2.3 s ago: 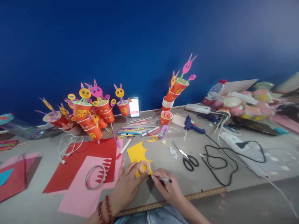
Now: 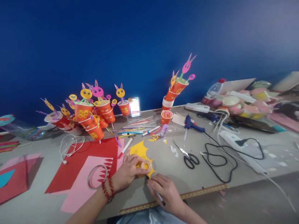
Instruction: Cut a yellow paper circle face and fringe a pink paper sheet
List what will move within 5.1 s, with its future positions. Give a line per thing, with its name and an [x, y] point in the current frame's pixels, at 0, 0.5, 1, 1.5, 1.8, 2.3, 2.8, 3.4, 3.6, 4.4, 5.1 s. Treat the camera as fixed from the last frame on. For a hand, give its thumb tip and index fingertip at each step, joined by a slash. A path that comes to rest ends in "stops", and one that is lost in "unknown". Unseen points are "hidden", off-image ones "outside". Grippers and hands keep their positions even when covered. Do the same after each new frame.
black and white pen: [158, 194] [160, 172] [154, 166] [154, 164] [155, 166] [157, 166] [136, 158] [133, 163] [132, 163] [137, 151] [144, 148]
left hand: [139, 169]/[152, 170] [141, 170]/[153, 170] [139, 173]/[151, 168] [155, 194]/[152, 171] [157, 197]/[153, 174] [164, 203]/[153, 172] [165, 200]/[154, 172] [165, 199]/[154, 172] [165, 199]/[153, 173] [162, 196]/[153, 173] [162, 199]/[153, 172]
right hand: [152, 186]/[147, 187] [158, 172]/[149, 166] [157, 172]/[145, 164] [157, 171]/[145, 163] [157, 171]/[144, 162] [150, 163]/[143, 156] [134, 164]/[137, 168] [136, 168]/[137, 171] [135, 168]/[137, 171] [136, 158]/[139, 161] [142, 153]/[144, 156]

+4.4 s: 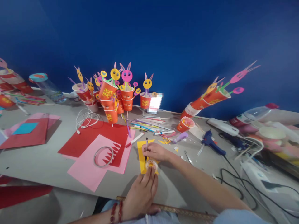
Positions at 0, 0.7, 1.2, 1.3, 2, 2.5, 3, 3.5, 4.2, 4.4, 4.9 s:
small clear tape roll: [151, 166] [152, 166] [152, 166] [152, 165] [156, 165] [165, 173] [179, 163] [191, 155] [190, 149] [189, 148] [189, 144]
black and white pen: [147, 148] [155, 147] [170, 157] [172, 160] [169, 179] [174, 180] [191, 172] [197, 158] [187, 149] [179, 149] [179, 149]
left hand: [160, 201]/[157, 175] [159, 204]/[156, 174] [155, 201]/[156, 173] [155, 202]/[156, 174] [149, 174]/[159, 170] [133, 146]/[135, 142] [170, 161]/[175, 164] [174, 161]/[183, 160] [141, 145]/[143, 143] [143, 147]/[144, 142] [143, 150]/[142, 145]
right hand: [144, 154]/[147, 158] [151, 151]/[152, 156] [162, 157]/[161, 163] [163, 160]/[163, 166] [165, 175]/[158, 166] [169, 175]/[161, 164] [180, 170]/[182, 157] [188, 160]/[188, 147] [188, 151]/[183, 140] [187, 151]/[182, 140] [168, 171]/[165, 159]

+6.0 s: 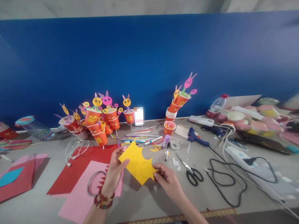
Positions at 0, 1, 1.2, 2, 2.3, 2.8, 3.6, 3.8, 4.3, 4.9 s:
yellow paper sheet: [138, 164] [123, 154] [125, 154] [128, 160] [128, 160] [131, 159] [131, 159] [131, 160] [129, 161] [126, 161]
black-handled scissors: [190, 170] [191, 178] [190, 180] [152, 181] [151, 181] [152, 182] [152, 182] [152, 183] [152, 185] [152, 187]
left hand: [127, 159]/[125, 150] [137, 173]/[141, 178] [138, 173]/[143, 177] [141, 177]/[143, 170] [142, 179]/[145, 172] [143, 179]/[147, 172] [144, 180]/[146, 174] [144, 180]/[147, 176] [141, 181]/[146, 180] [140, 183]/[140, 177]
right hand: [153, 172]/[151, 169] [200, 188]/[202, 189] [195, 191]/[193, 194] [154, 190]/[154, 194] [153, 190]/[155, 196] [154, 191]/[156, 198] [153, 192]/[156, 199] [153, 192]/[156, 200] [154, 194]/[157, 201] [154, 195]/[157, 203]

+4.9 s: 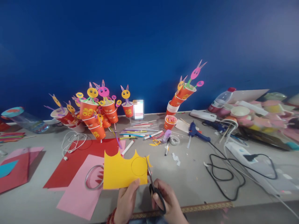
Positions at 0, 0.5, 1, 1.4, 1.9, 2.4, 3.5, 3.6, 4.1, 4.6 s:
yellow paper sheet: [125, 170] [125, 169] [125, 168] [125, 170] [124, 168] [124, 162] [124, 164] [124, 164] [123, 167] [124, 165]
black-handled scissors: [153, 185] [154, 186] [154, 187] [155, 189] [155, 189] [155, 188] [155, 190] stops
left hand: [139, 179]/[139, 172] [140, 179]/[140, 176] [138, 178]/[141, 175] [138, 182]/[138, 173] [137, 181]/[137, 178] [132, 175]/[136, 167] unknown
right hand: [154, 193]/[156, 199] [157, 194]/[158, 200] [156, 196]/[159, 201] [158, 198]/[159, 201] [158, 198]/[159, 201] [158, 199]/[160, 200] [158, 201]/[161, 202] stops

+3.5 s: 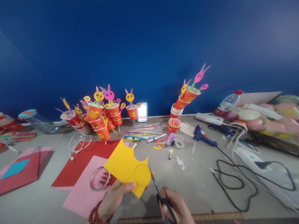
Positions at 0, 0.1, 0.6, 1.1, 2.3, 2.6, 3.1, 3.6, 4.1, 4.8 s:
yellow paper sheet: [127, 166] [127, 166] [126, 170] [128, 167] [133, 165] [134, 165] [135, 164] [140, 160] [141, 163] [142, 163]
right hand: [162, 206]/[164, 207] [162, 206]/[164, 208] [163, 208]/[165, 209] [162, 207]/[166, 208] [163, 207]/[168, 209] [164, 208]/[169, 209] [165, 206]/[169, 208] [165, 206]/[172, 209] stops

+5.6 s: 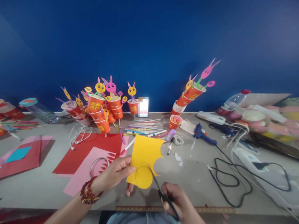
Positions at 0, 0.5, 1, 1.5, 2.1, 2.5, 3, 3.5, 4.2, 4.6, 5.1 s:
yellow paper sheet: [145, 160] [145, 160] [146, 160] [147, 160] [148, 161] [153, 154] [157, 160] [159, 162] stops
left hand: [137, 167]/[141, 168] [137, 167]/[141, 169] [136, 167]/[139, 169] [137, 167]/[137, 172] [138, 167]/[137, 172] [140, 164]/[138, 163] [150, 169]/[150, 172] [150, 170]/[150, 175] [150, 171]/[149, 176] [150, 171]/[150, 176] [150, 170]/[150, 174]

